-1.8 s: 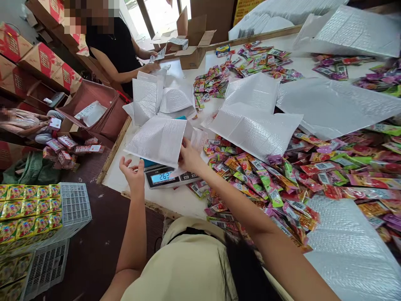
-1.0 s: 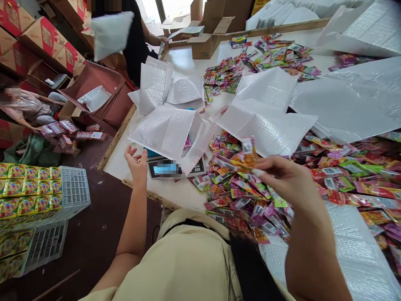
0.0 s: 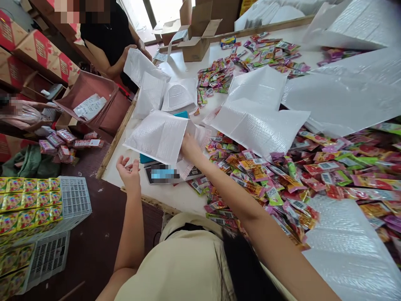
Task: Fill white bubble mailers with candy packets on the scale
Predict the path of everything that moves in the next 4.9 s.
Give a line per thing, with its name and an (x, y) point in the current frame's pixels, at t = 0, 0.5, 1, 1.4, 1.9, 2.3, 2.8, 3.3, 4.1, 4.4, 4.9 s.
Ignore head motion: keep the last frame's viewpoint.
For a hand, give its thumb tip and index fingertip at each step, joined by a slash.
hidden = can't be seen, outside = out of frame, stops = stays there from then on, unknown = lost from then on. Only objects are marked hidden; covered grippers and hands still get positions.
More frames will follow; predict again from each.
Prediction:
purple candy packet: hidden hidden hidden hidden (197, 149) (242, 160) (251, 163) hidden hidden hidden hidden
left hand: (137, 159)/(123, 155) (140, 157)/(127, 153) (137, 159)/(124, 154) (134, 159)/(121, 156) (135, 162)/(126, 158) (137, 162)/(128, 158) (139, 162)/(128, 157) (140, 160)/(127, 156) (136, 165)/(127, 160) (135, 167)/(126, 162) (137, 164)/(128, 160)
right hand: (182, 143)/(174, 137) (241, 166)/(238, 166) (220, 163)/(214, 161) (176, 151)/(171, 144) (208, 158)/(210, 156) (248, 173)/(258, 171) (275, 172)/(267, 161) (171, 133)/(169, 129) (192, 147)/(182, 141) (198, 148)/(190, 144) (262, 155)/(266, 151)

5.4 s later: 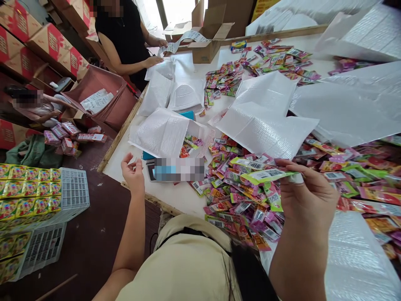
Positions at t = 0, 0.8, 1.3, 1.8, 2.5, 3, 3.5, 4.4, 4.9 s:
white bubble mailer: (164, 135) (165, 135) (91, 99) (132, 100) (136, 111) stops
white bubble mailer: (266, 132) (266, 132) (266, 132) (266, 132) (254, 112) (153, 104) (156, 127) (164, 132) (164, 132)
left hand: (140, 159)/(131, 154) (177, 163)/(181, 162) (42, 80)/(43, 79) (153, 78)/(154, 79) (217, 186)/(218, 172) (153, 156)/(168, 141) (137, 119)/(140, 125) (135, 146)/(137, 145) (140, 156)/(141, 155)
right hand: (287, 172)/(291, 167) (310, 194)/(303, 177) (284, 184)/(274, 174) (260, 165)/(250, 159) (288, 79)/(287, 86) outside/(156, 16) (174, 122)/(165, 118) (176, 125)/(175, 124) (234, 131)/(237, 127)

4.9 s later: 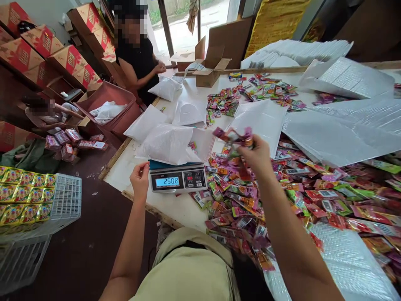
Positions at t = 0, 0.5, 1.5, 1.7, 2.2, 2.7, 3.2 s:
small bunch of candy packets: hidden hidden (194, 148) (200, 148) (277, 168) stops

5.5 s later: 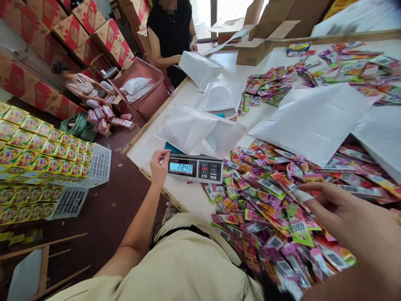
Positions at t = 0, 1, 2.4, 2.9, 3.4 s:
left hand: (168, 153)/(170, 152) (164, 152)/(166, 152) outside/(120, 267) unknown
right hand: (289, 190)/(294, 190) (221, 161)/(216, 159) (219, 153)/(213, 150) (203, 153)/(199, 146) unknown

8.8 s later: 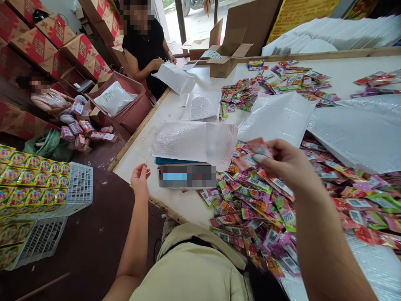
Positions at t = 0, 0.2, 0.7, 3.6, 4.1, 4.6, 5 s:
white bubble mailer: hidden hidden hidden hidden (348, 86) (183, 139) (189, 144)
red candy packet: (258, 150) (295, 172) (282, 181) hidden hidden hidden hidden
left hand: (146, 165)/(144, 165) (148, 164)/(146, 164) (159, 162)/(155, 158) (219, 126)/(214, 121) (224, 129)/(254, 147) unknown
right hand: (251, 157)/(256, 153) (287, 180)/(295, 176) (282, 172)/(281, 163) unknown

